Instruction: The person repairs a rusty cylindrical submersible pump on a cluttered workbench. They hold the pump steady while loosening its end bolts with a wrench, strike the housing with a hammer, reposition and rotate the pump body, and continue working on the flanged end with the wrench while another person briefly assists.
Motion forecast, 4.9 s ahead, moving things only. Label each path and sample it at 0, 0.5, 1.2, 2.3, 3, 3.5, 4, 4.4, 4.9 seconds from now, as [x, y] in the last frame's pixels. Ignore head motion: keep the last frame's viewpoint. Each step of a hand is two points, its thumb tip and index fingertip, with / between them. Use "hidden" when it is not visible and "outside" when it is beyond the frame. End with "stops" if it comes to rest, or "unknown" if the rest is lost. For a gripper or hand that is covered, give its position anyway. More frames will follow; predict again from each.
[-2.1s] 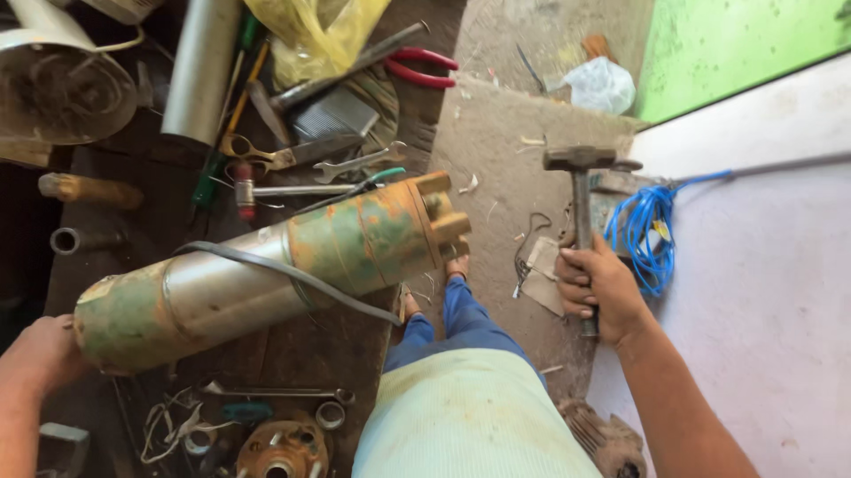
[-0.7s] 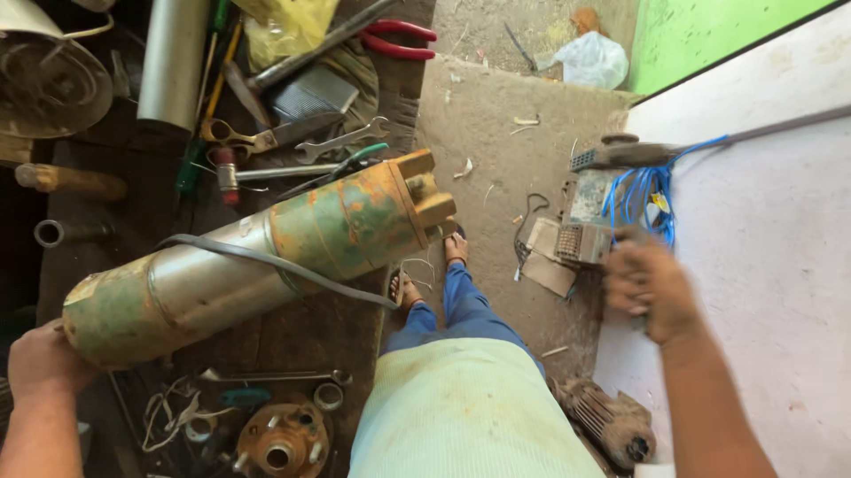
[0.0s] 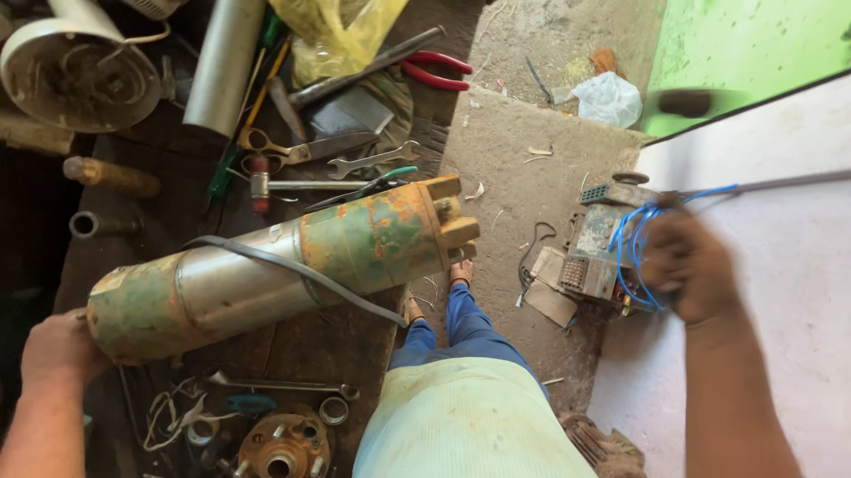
rusty green and steel submersible pump: [279, 272] [277, 276] [287, 310] [295, 311] [303, 305] [288, 320] [282, 322] [266, 327] [284, 316]
metal-handled hammer: [675, 166] [550, 224] [593, 301] [581, 238] [546, 268] [509, 186] [463, 191] stops
left hand: [143, 341]/[107, 317] [129, 341]/[113, 328] [132, 352]/[117, 348] [137, 347]/[125, 354] [136, 340]/[126, 337] [160, 368]/[158, 347] [157, 362]/[148, 342] [141, 346]/[131, 351] [165, 376]/[160, 356]
right hand: [655, 218]/[650, 229] [546, 276]/[542, 267] [593, 346]/[585, 335] [588, 286]/[592, 284] [536, 298]/[539, 302] [489, 239]/[509, 215] [458, 245]/[475, 224] [458, 238]/[472, 218] [452, 240]/[469, 223]

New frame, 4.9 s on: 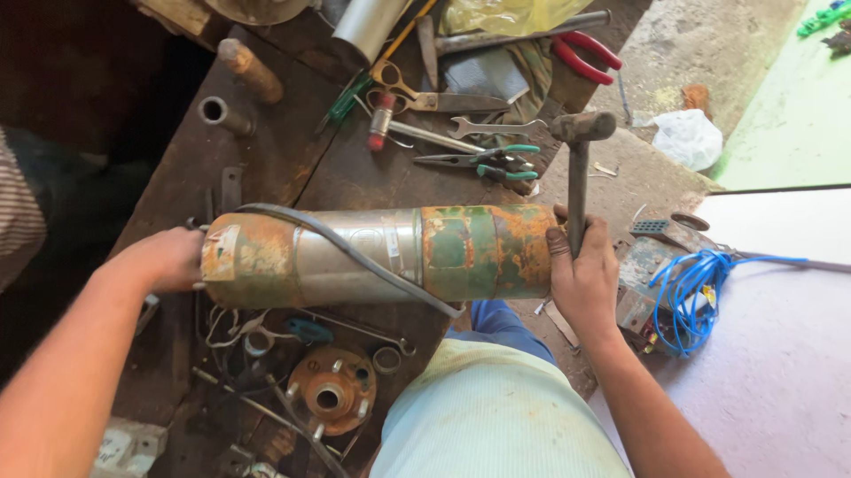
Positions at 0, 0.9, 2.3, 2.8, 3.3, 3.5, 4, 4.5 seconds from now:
rusty green and steel submersible pump: [392, 255] [391, 255] [398, 259] [353, 266] stops
metal-handled hammer: [578, 179] [581, 179] [602, 185] [599, 177] [500, 99] [464, 86] [458, 102] [458, 102]
left hand: [221, 279]/[219, 258] [220, 259]/[214, 239] [227, 272]/[226, 249] [185, 261]/[158, 218] [376, 340]/[363, 329] [429, 356]/[418, 346] [472, 363]/[462, 359] [459, 346]/[442, 340]
right hand: [551, 229]/[569, 217] [557, 224]/[570, 210] [571, 240]/[587, 236] [589, 207]/[582, 207] [529, 127]/[520, 102] [498, 102]/[479, 83] [443, 145]/[438, 131] [459, 123]/[452, 115]

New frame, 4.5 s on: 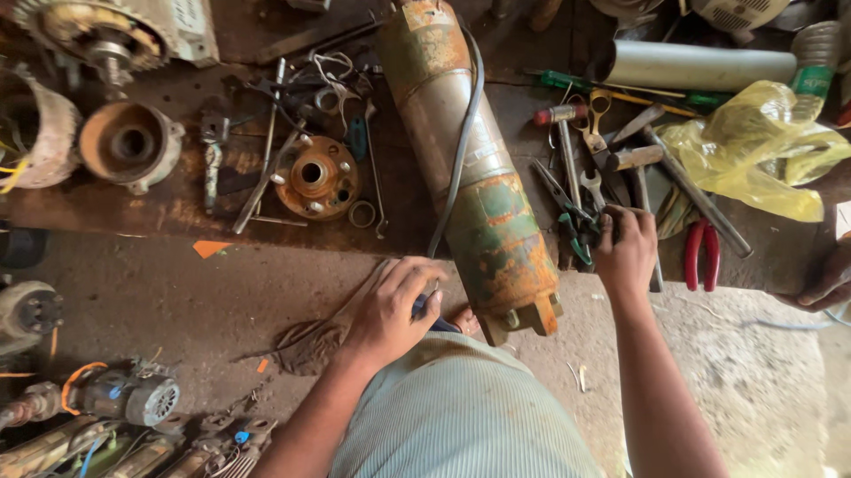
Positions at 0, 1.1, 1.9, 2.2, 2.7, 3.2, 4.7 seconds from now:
silver open-ended wrench: [596, 197] [624, 238] [594, 201] [581, 192] [590, 250] [567, 289] [561, 272]
left hand: [438, 294]/[439, 275] [443, 255]/[430, 246] [467, 291]/[456, 271] [481, 334]/[473, 307] [468, 304]/[493, 294] [443, 285]/[441, 276] [478, 315]/[462, 310]
right hand: [607, 216]/[608, 208] [621, 253]/[641, 250] [600, 213]/[610, 209] [589, 202]/[600, 199] [594, 267]/[589, 255] [563, 304]/[566, 301] [589, 270]/[600, 251]

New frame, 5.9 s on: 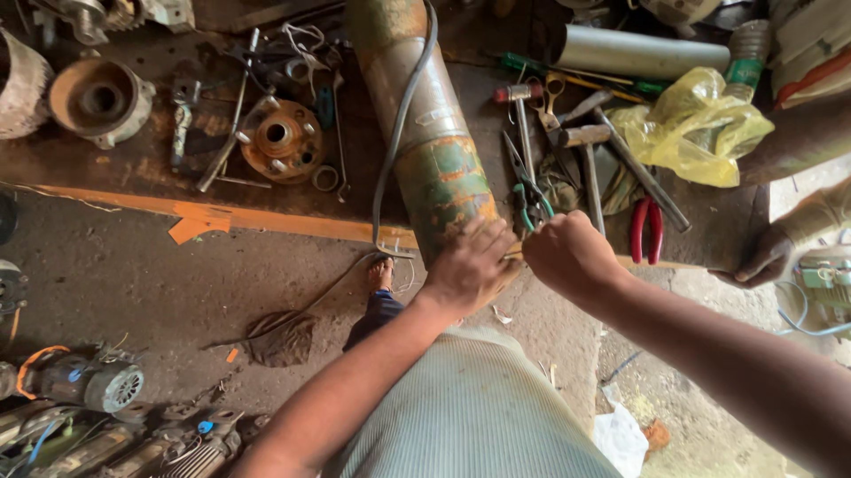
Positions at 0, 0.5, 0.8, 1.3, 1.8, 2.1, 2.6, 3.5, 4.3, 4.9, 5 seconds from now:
rusty green and steel submersible pump: [425, 130] [421, 128] [421, 126] [431, 122] [458, 118] [477, 128] [487, 140] [469, 144] stops
silver open-ended wrench: [515, 255] [539, 267] [543, 275] [543, 275] [583, 325] [478, 349] [479, 306] [449, 319] [447, 313] [492, 274] [503, 265]
left hand: [510, 275]/[509, 261] [516, 279]/[512, 275] [510, 295]/[508, 287] [513, 287]/[513, 282] [496, 304]/[510, 282] [526, 312]/[532, 286] [558, 309]/[567, 285] [527, 324]/[553, 303] [540, 322]/[545, 302] [532, 327]/[547, 311] [539, 332]/[551, 311]
right hand: [552, 246]/[563, 254] [558, 285]/[569, 268] [556, 289]/[569, 279] [541, 283]/[556, 272] [584, 338]/[563, 325] [479, 362]/[473, 351] [468, 316]/[462, 303] [442, 327]/[432, 318] [443, 317]/[434, 313] [452, 329]/[437, 326] [454, 331]/[435, 330]

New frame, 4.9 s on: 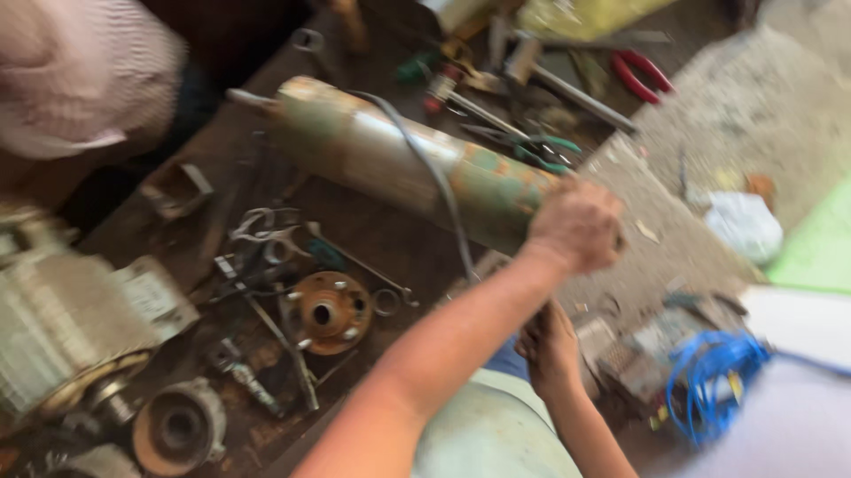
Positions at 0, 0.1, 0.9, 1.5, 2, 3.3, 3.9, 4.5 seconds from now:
rusty green and steel submersible pump: [432, 170] [436, 170] [411, 192] [413, 196] [424, 198] [421, 187] [431, 187] [410, 200]
metal-handled hammer: [565, 88] [565, 88] [565, 88] [534, 76] [621, 145] [848, 392] [654, 321] [669, 380]
silver open-ended wrench: [533, 232] [533, 217] [532, 124] [516, 128] stops
left hand: [608, 238]/[605, 215] [619, 237]/[609, 212] [512, 259]/[506, 218] [505, 252]/[498, 212] [508, 265]/[512, 226] [460, 241]/[468, 179] [456, 231]/[461, 173] [272, 163]/[280, 117]
right hand: [550, 300]/[537, 310] [551, 298]/[536, 312] [553, 146]/[552, 123] [552, 90]/[575, 76] [636, 169]/[626, 174] [791, 388]/[762, 367] [642, 349]/[633, 362] [651, 409]/[632, 407]

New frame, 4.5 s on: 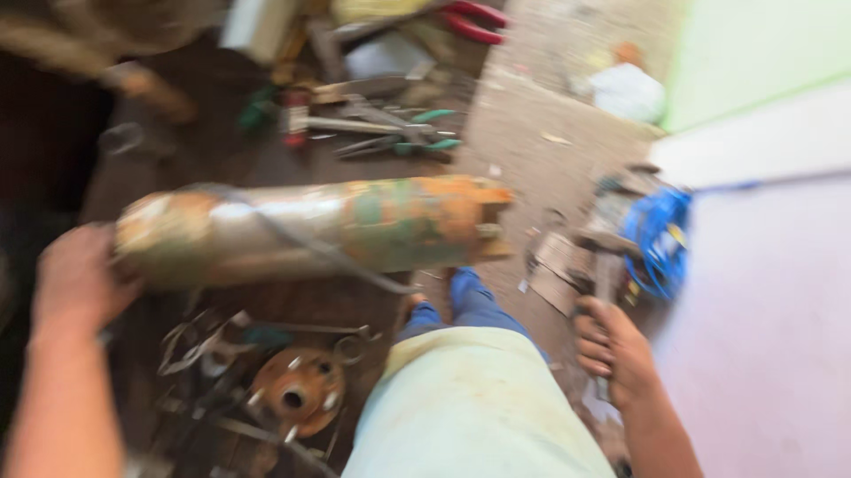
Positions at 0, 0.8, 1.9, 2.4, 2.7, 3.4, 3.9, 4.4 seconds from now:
rusty green and steel submersible pump: [312, 232] [301, 235] [294, 236] [291, 237] [295, 246] [282, 225] [279, 231] [290, 241]
metal-handled hammer: [606, 285] [697, 284] [620, 305] [674, 238] [575, 267] [610, 274] [601, 220] [640, 210]
left hand: [144, 273]/[123, 223] [165, 269]/[155, 241] [161, 278]/[155, 255] [147, 259]/[123, 267] [140, 250]/[120, 274] [152, 285]/[126, 267] [154, 287]/[128, 276] [150, 294]/[144, 278]
right hand: [606, 310]/[592, 316] [646, 295]/[627, 302] [623, 331]/[609, 327] [621, 268]/[613, 273] [572, 312]/[566, 307] [611, 312]/[602, 308] [594, 255]/[585, 258] [635, 255]/[625, 247]

